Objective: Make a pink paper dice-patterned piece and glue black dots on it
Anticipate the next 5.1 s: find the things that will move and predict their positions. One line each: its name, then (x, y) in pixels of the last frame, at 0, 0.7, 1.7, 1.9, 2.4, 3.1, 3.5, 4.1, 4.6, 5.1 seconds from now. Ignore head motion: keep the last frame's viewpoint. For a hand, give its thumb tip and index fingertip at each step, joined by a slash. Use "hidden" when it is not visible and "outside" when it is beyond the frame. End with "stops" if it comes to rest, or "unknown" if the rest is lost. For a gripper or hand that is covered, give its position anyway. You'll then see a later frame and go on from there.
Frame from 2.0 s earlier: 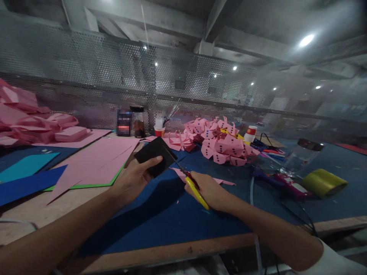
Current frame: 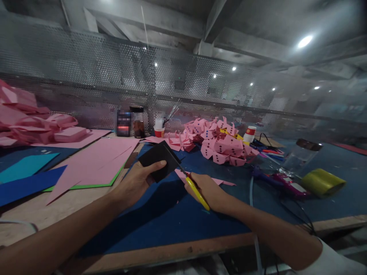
yellow and red handled scissors: (190, 181) (190, 180) (190, 181) (190, 181) (190, 181) (195, 167) (193, 168) (193, 171) (188, 179) (186, 180)
black paper rectangle: (161, 160) (162, 162) (164, 164) (164, 164) (164, 165) (142, 154) (131, 161) (159, 155) (154, 154) (150, 154)
left hand: (167, 163)/(166, 152) (168, 165)/(168, 155) (171, 166)/(172, 160) (171, 167)/(172, 160) (171, 166)/(172, 161) (150, 159)/(148, 151) (134, 164)/(133, 156) (166, 157)/(166, 154) (161, 156)/(160, 154) (157, 155)/(158, 155)
right hand: (188, 187)/(192, 190) (186, 186)/(191, 188) (187, 185)/(190, 188) (187, 184)/(190, 189) (188, 187)/(191, 190) (191, 175)/(196, 180) (192, 175)/(196, 179) (191, 174)/(192, 181) (185, 186)/(191, 185) (186, 185)/(191, 185)

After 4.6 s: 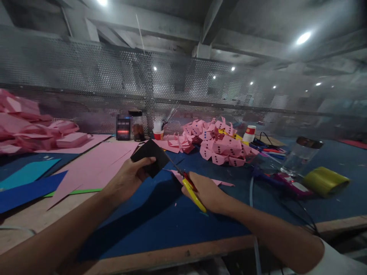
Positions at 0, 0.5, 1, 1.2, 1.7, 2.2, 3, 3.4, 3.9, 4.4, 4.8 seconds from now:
black paper rectangle: (151, 157) (147, 157) (145, 157) (144, 155) (149, 158) stops
right hand: (183, 188)/(189, 187) (184, 188)/(189, 187) (187, 184)/(190, 181) stops

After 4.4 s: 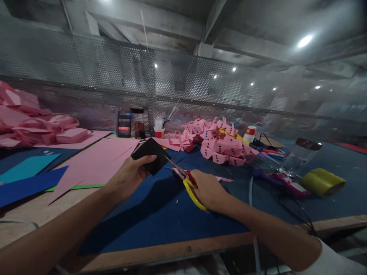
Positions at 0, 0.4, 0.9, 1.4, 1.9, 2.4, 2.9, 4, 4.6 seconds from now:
black paper rectangle: (151, 156) (151, 156) (152, 156) (153, 158) (156, 160) (156, 160) (158, 162) (161, 166) (162, 166)
left hand: (158, 157)/(158, 150) (158, 157)/(158, 152) (158, 157)/(158, 152) (160, 158)/(159, 151) (162, 160)/(163, 153) (161, 160)/(162, 154) (164, 163)/(163, 153) (168, 167)/(169, 161) (169, 167)/(169, 162)

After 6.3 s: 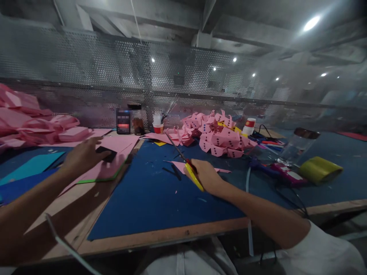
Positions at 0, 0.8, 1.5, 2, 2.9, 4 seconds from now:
yellow and red handled scissors: (188, 166) (187, 165) (188, 165) (188, 164) (188, 165) (193, 158)
left hand: (120, 150)/(119, 143) (171, 172)/(175, 174) (169, 173)/(171, 174) unknown

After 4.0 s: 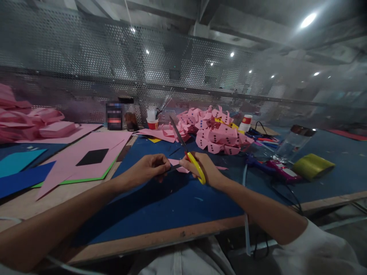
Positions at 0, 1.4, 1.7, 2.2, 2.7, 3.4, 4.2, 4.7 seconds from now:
yellow and red handled scissors: (189, 156) (188, 155) (185, 160) (182, 166) stops
thin black paper strip: (173, 168) (175, 165) (162, 153) (150, 144) stops
left hand: (173, 166)/(168, 169) (176, 172)/(172, 173) (166, 159)/(162, 161) (155, 150)/(151, 152) stops
right hand: (180, 161)/(184, 166) (180, 163)/(183, 165) (179, 168)/(185, 169) (181, 169)/(186, 169) stops

